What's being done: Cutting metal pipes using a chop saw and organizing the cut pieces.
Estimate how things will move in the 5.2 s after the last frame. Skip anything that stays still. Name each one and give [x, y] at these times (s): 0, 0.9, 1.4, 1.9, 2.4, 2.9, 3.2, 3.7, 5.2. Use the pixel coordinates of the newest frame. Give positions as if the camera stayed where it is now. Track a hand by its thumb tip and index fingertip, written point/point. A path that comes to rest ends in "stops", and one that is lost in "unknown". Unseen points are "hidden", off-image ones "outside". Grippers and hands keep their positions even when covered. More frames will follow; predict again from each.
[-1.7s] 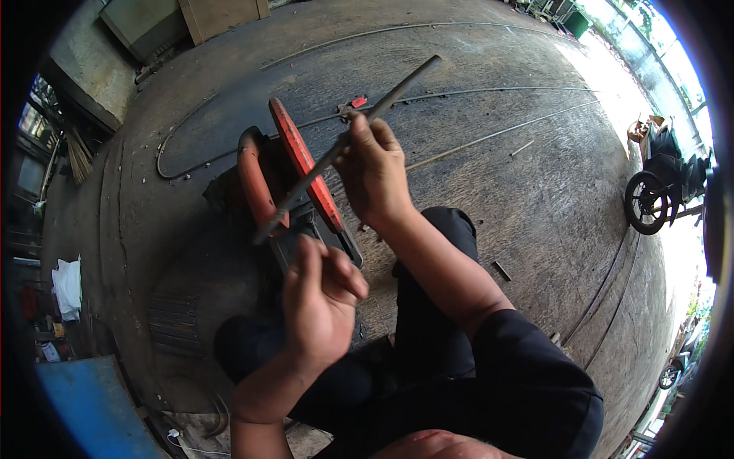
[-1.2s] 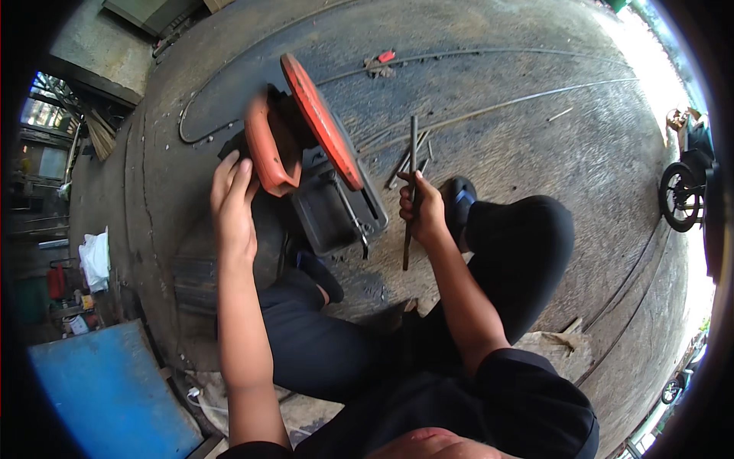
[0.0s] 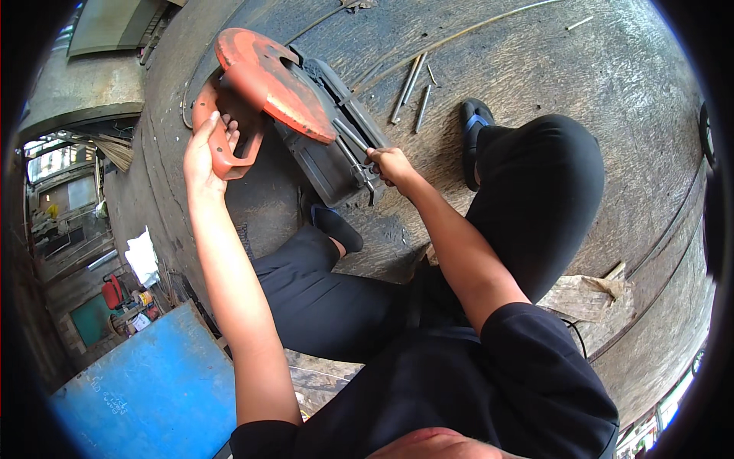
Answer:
short grey metal pipe: [367, 150] [367, 157] [373, 109] [238, 104] [210, 92] [202, 101] [189, 119] [200, 120] [174, 155]
right hand: [369, 151]/[367, 165] [366, 161]/[372, 164] [364, 97]/[356, 99] [285, 30]/[275, 32] [246, 35]/[239, 35] [227, 56]/[222, 49] [196, 103]/[197, 89] [194, 131]/[195, 110] [185, 143]/[181, 140]

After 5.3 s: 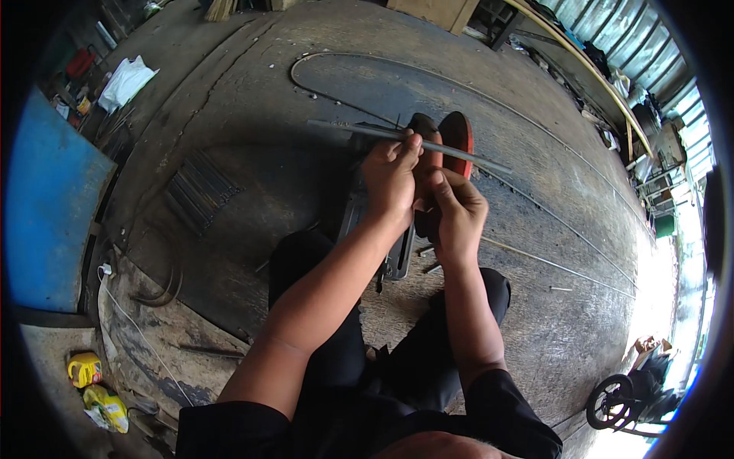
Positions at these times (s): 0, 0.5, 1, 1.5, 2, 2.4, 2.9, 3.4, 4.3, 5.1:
short grey metal pipe: [413, 142] [321, 127] [269, 157] [159, 223] [160, 185] [212, 198] [204, 193] [206, 194] [205, 197] hidden
left hand: [421, 139]/[419, 135] [342, 135]/[342, 145] [283, 168]/[279, 167] [168, 225]/[166, 218] [157, 182]/[160, 181] [195, 201]/[195, 201] [199, 194]/[199, 186] [199, 196]/[201, 191] [200, 196]/[196, 188] [245, 205]/[245, 188]
right hand: [443, 172]/[437, 165] [357, 153]/[351, 137] [297, 193]/[299, 177] [177, 229]/[172, 217] [162, 186]/[161, 177] [214, 200]/[218, 198] [205, 196]/[209, 192] [209, 195]/[210, 193] [208, 196]/[206, 192] [248, 206]/[246, 199]

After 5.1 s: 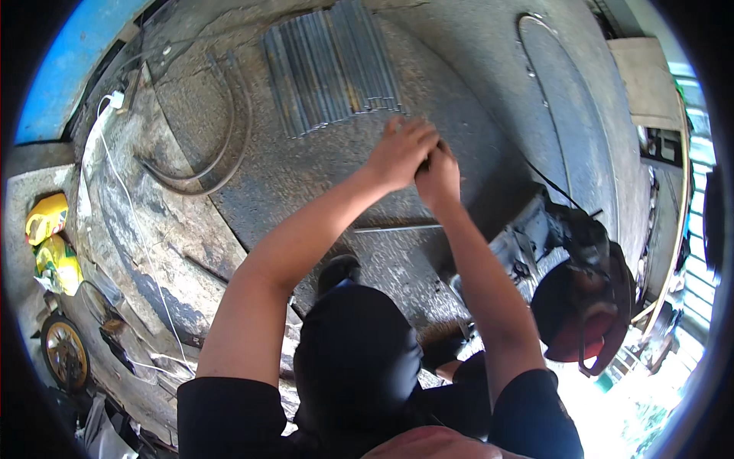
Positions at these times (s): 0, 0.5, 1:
left hand: [416, 153]/[433, 133] [599, 332]/[617, 335] [599, 353]/[610, 344]
right hand: [420, 159]/[419, 145] [595, 333]/[610, 325] [582, 365]/[592, 358]

